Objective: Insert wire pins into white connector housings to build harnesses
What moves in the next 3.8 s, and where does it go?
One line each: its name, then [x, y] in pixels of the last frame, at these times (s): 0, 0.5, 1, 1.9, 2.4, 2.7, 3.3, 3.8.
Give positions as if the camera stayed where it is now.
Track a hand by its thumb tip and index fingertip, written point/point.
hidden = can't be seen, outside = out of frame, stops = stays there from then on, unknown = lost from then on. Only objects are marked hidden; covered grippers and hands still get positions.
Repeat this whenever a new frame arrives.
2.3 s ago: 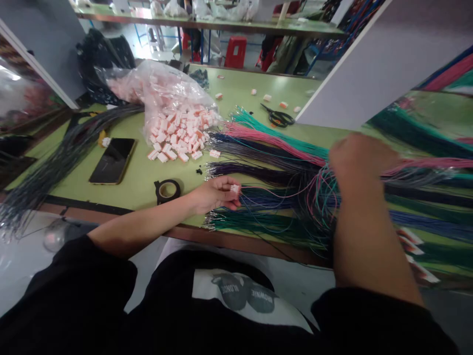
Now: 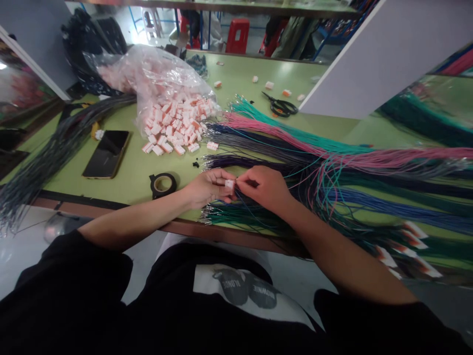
white connector housing: [229, 184] [248, 170] [300, 139] [302, 147] [305, 146] [323, 154] [336, 159] [331, 177]
black tape roll: [163, 184] [163, 184] [163, 184] [159, 182] [256, 185] [313, 187] [306, 183] [295, 163]
left hand: [238, 192]/[232, 181] [253, 177]/[254, 167] [304, 170]/[313, 178] [294, 167]/[285, 167] [293, 166]/[284, 167] [294, 176]/[297, 171] [306, 172]/[304, 177] [326, 185]/[306, 178]
right hand: [240, 180]/[238, 186] [251, 192]/[244, 193] [289, 182]/[276, 178] [170, 184]/[169, 180] unknown

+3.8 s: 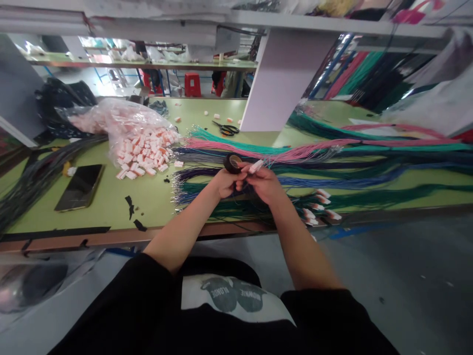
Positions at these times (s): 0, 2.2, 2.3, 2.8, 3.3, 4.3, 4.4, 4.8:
black tape roll: [234, 163] hidden hidden [122, 201] stops
right hand: [243, 175]/[240, 171] [211, 159]/[200, 155] [175, 175]/[164, 171] [143, 196]/[138, 189] [197, 207]/[196, 210] [198, 207]/[196, 213] stops

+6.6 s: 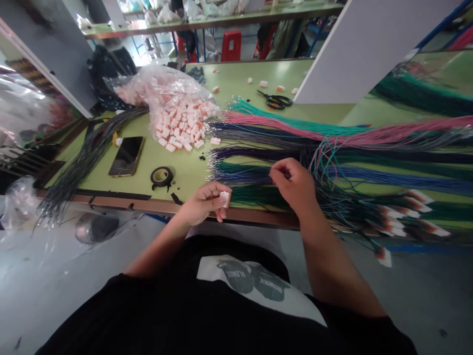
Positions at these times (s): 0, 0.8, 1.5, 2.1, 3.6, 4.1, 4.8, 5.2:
white connector housing: [225, 198] [224, 192] [224, 192] [226, 200] [222, 188] [225, 191] [225, 192] [233, 181]
blue wire: [268, 175] [233, 194] [233, 196] hidden hidden hidden hidden hidden
dark green wire: hidden hidden hidden [265, 158] [234, 191] [232, 193] hidden hidden
dark purple wire: hidden hidden hidden hidden hidden hidden [265, 153] [251, 151]
left hand: [229, 199]/[228, 194] [226, 193]/[226, 187] [229, 194]/[226, 188] [231, 203]/[228, 195] [229, 190]/[225, 185] [233, 194]/[226, 187] [234, 195]/[227, 189] [241, 185]/[237, 177]
right hand: [266, 173]/[263, 173] [237, 193]/[235, 199] [240, 197]/[241, 204] [261, 165]/[254, 165] [242, 191]/[241, 195] [236, 194]/[237, 199] [271, 154]/[271, 155] [256, 154]/[255, 150]

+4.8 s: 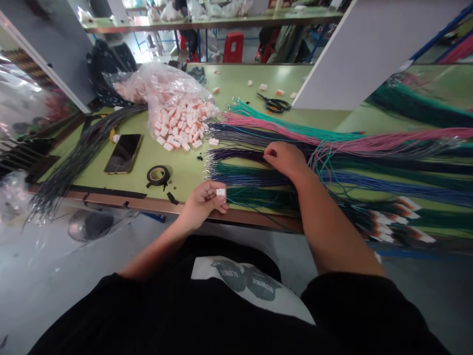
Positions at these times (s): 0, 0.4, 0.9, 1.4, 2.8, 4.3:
white connector housing: [221, 193] [229, 182] [225, 176] [224, 175] [231, 184] [227, 163]
dark purple wire: [262, 156] [248, 153] [237, 176] [234, 177] hidden hidden
gray wire: hidden hidden hidden hidden [257, 142] [236, 156]
left hand: [230, 196]/[223, 190] [237, 187]/[233, 179] [233, 179]/[227, 171] [232, 178]/[228, 172] [238, 186]/[236, 180] [230, 167]/[231, 158]
right hand: [268, 157]/[268, 157] [253, 156]/[252, 152] [241, 173]/[240, 178] [241, 175]/[238, 181] [257, 146]/[251, 150] [237, 155]/[237, 158]

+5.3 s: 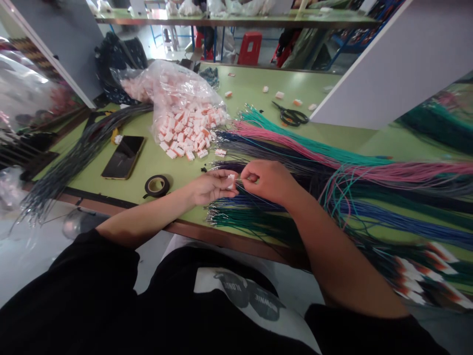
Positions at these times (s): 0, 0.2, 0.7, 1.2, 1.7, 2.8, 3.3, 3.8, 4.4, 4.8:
gray wire: [239, 178] [235, 181] [235, 181] [250, 199] [250, 200] [249, 199] stops
dark navy wire: hidden hidden hidden [284, 150] [302, 145] [259, 166] [231, 180] [248, 184] [249, 184] [245, 182]
left hand: [233, 181]/[236, 177] [234, 182]/[237, 179] [234, 182]/[235, 179] [242, 191]/[239, 187] [241, 190]/[239, 186] [239, 190]/[241, 182] stops
right hand: [245, 179]/[242, 182] [241, 181]/[238, 183] [237, 181]/[237, 186] [287, 151]/[281, 153] [303, 140]/[295, 143] unknown

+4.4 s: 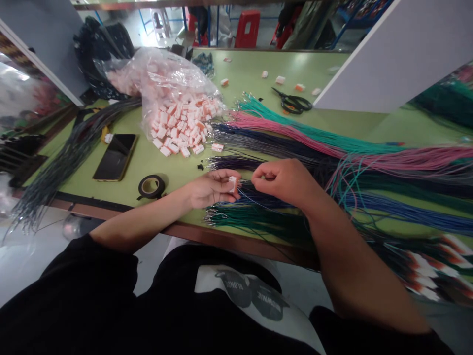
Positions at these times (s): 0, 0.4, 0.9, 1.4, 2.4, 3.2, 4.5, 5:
dark navy wire: [248, 180] [244, 179] [240, 176] [237, 180] hidden hidden hidden hidden
teal wire: hidden hidden hidden hidden [317, 105] [335, 128] [247, 182] [243, 187]
right hand: [254, 180]/[254, 186] [248, 178]/[247, 185] [243, 176]/[241, 183] [240, 179]/[240, 186] [320, 104]/[312, 102] [332, 126]/[322, 124] [254, 183]/[253, 187] [248, 183]/[246, 188]

